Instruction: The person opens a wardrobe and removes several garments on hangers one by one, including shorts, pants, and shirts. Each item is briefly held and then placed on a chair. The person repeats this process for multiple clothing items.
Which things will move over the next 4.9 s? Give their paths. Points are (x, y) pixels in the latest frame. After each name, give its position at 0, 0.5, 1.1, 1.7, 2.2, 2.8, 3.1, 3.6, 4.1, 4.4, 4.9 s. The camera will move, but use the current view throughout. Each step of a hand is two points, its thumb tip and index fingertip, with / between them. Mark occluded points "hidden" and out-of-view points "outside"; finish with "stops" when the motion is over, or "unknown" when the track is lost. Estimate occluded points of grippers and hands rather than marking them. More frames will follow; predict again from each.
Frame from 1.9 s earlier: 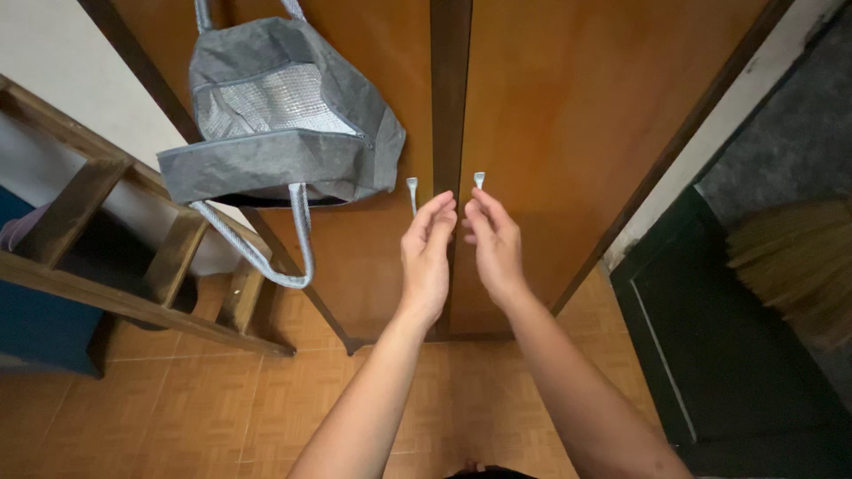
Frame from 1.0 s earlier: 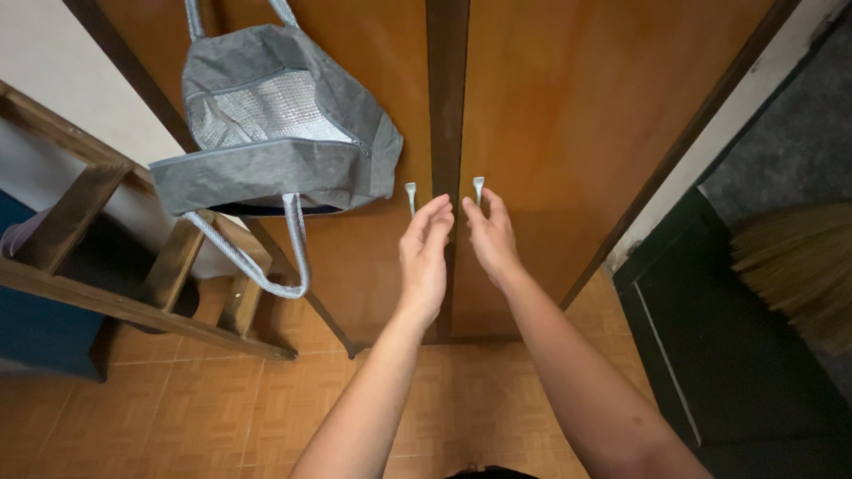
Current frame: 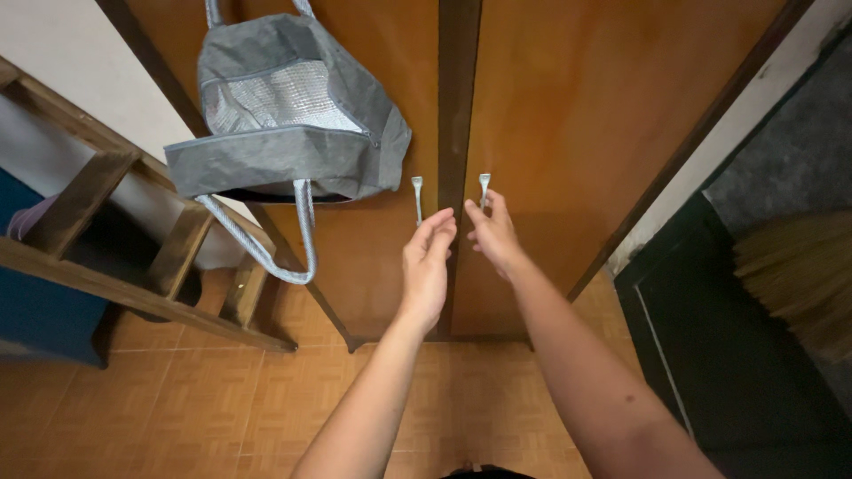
right wooden wardrobe door: (586, 130) (606, 137) (820, 171) outside (777, 74) (777, 74) (777, 74) (777, 74) (777, 74) hidden hidden
left wooden wardrobe door: (333, 133) (333, 133) (333, 133) (333, 133) (287, 72) (285, 87) (207, 118) outside outside stops
left hand: (446, 227)/(451, 210) (456, 230)/(461, 213) (500, 225)/(503, 206) (522, 165)/(522, 150) (408, 184)/(389, 179) (399, 223)/(400, 232) (305, 296)/(312, 296) (107, 360)/(75, 368) (8, 178)/(47, 166) outside outside
right hand: (468, 201)/(481, 192) (488, 232)/(500, 225) (662, 294)/(702, 292) (740, 265)/(839, 269) (608, 265)/(662, 257) (478, 198)/(504, 160) (393, 207)/(410, 160) (281, 211)/(301, 161) (171, 109)/(178, 82) outside outside

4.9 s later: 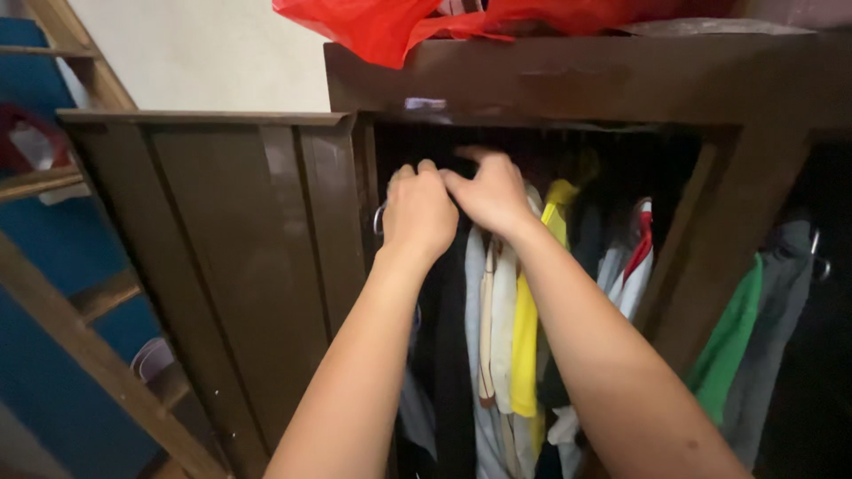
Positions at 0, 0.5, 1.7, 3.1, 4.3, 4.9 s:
grey trousers on wire hanger: (415, 392) (425, 318) (430, 309) (430, 304) (421, 353) (412, 419)
left hand: (438, 189)/(431, 174) (429, 172)/(428, 169) (450, 164)/(454, 159) (441, 136)/(448, 132) (426, 280)/(431, 282) (330, 474)/(354, 469)
right hand: (444, 173)/(462, 146) (500, 174)/(496, 161) (490, 172)/(484, 168) (451, 172)/(448, 156) (436, 248)/(431, 242) (422, 358)/(408, 282)

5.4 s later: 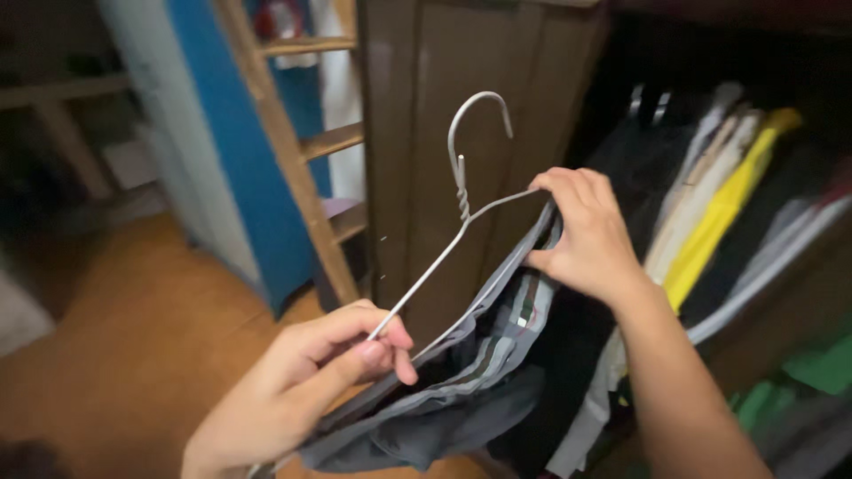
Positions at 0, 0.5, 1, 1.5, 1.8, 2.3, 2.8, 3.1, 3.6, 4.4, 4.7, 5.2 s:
grey trousers on wire hanger: (459, 379) outside outside outside outside outside outside outside outside outside outside outside
left hand: (382, 356)/(408, 355) outside/(136, 478) outside outside outside outside outside outside outside outside outside outside
right hand: (525, 250)/(537, 184) (375, 332)/(397, 275) (224, 404)/(244, 363) outside/(7, 440) outside outside outside outside outside outside outside outside

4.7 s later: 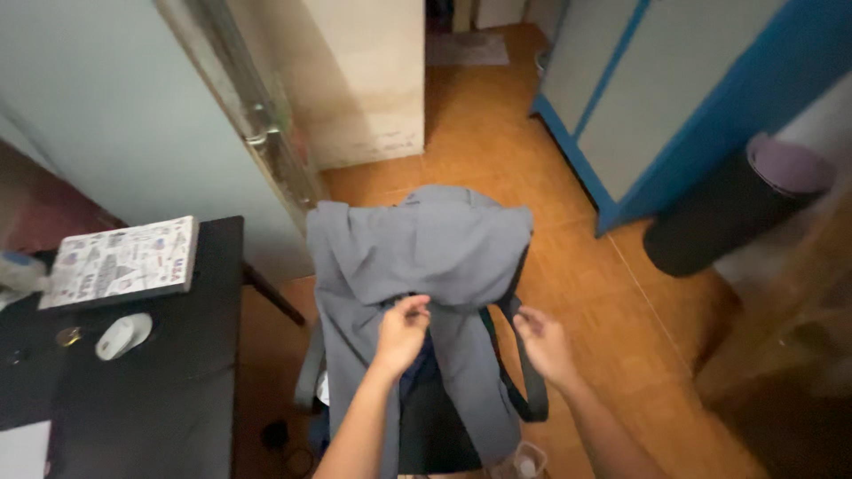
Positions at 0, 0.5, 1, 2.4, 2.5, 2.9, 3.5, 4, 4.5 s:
left hand: (425, 315)/(427, 301) (404, 333)/(412, 328) (565, 363)/(573, 368) unknown
right hand: (518, 318)/(521, 308) (482, 363)/(479, 359) (604, 385)/(594, 373) unknown

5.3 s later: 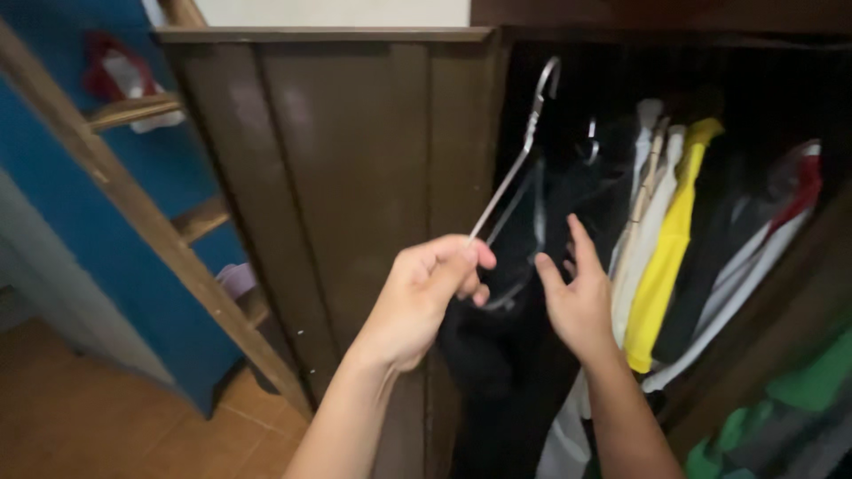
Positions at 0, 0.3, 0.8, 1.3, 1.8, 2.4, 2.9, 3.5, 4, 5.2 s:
black trousers with grey waistband on hanger: (499, 346) (420, 452) outside outside outside hidden hidden outside outside hidden
left hand: (475, 248)/(489, 265) (350, 353)/(367, 372) outside unknown
right hand: (541, 256)/(574, 216) (527, 264)/(550, 224) (386, 315)/(375, 262) (85, 456)/(88, 461) outside unknown

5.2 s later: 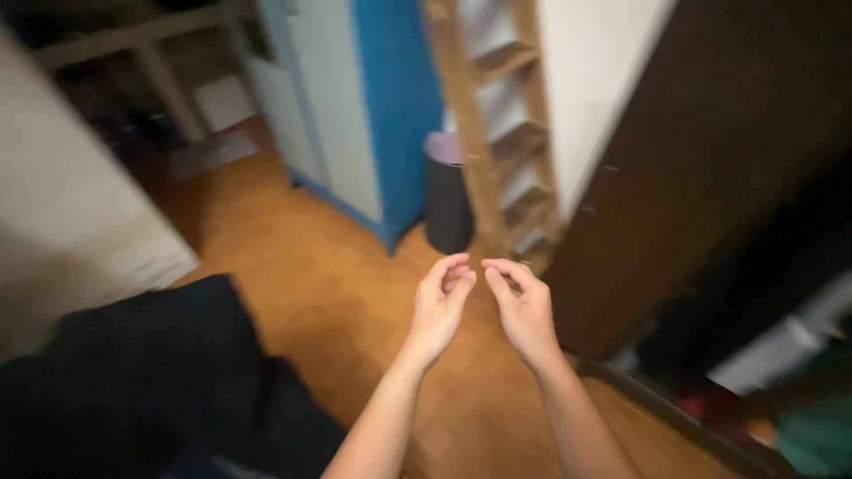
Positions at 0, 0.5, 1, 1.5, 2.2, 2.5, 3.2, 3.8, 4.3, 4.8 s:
plain black trousers on hanger: hidden (809, 200) (809, 200) (809, 200) (825, 171) (830, 167) (783, 199) (762, 259) (633, 310) (482, 356)
left hand: (469, 276)/(466, 259) (755, 341)/(742, 309) outside outside outside outside outside outside/(830, 160) (652, 240)/(632, 249) (430, 345)/(434, 348)
right hand: (492, 274)/(484, 266) (806, 366)/(792, 351) outside outside outside outside outside outside (806, 152)/(790, 156) (591, 174)/(584, 184)

